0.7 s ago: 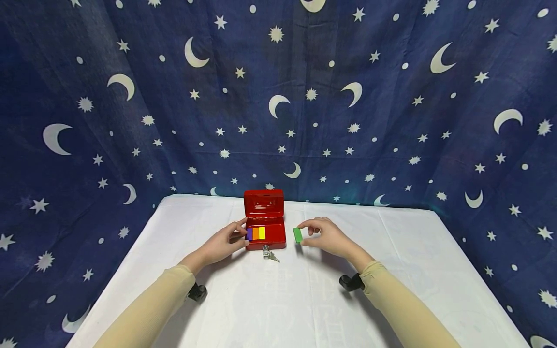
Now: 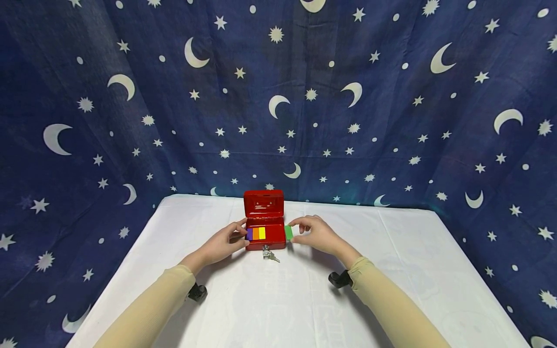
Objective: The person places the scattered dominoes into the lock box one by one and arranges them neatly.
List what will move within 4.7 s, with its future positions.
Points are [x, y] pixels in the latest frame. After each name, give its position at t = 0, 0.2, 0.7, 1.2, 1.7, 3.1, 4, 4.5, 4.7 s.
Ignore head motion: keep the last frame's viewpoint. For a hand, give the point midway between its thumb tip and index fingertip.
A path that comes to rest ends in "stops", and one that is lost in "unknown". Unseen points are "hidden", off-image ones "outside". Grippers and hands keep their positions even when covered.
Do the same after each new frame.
green domino: [288, 232] [286, 232] [282, 232] [277, 231] [273, 231] [268, 232] stops
right hand: [292, 234] [290, 234] [285, 234] [281, 233] [276, 232] [271, 234] stops

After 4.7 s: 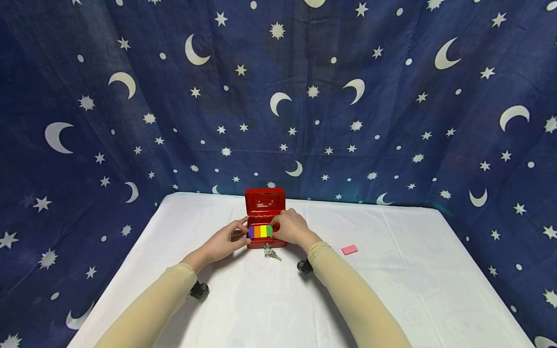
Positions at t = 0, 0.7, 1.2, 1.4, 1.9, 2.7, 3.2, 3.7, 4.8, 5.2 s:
right hand: [273, 234] [273, 234] [273, 233] [273, 233] [273, 229] [291, 221] [319, 231] [344, 245] [353, 253] [348, 249]

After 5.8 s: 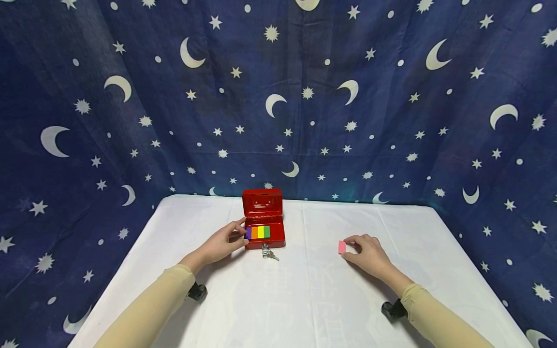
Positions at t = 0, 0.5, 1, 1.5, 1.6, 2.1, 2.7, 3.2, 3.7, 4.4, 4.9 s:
pink domino: [342, 247] [341, 247] [342, 247] [342, 247] [342, 247] [342, 248] [333, 240] [320, 232] [307, 229] [293, 226] [281, 224]
right hand: [346, 250] [347, 250] [347, 250] [347, 250] [347, 250] [347, 250] [338, 243] [325, 235] [311, 232] [297, 228] [284, 226]

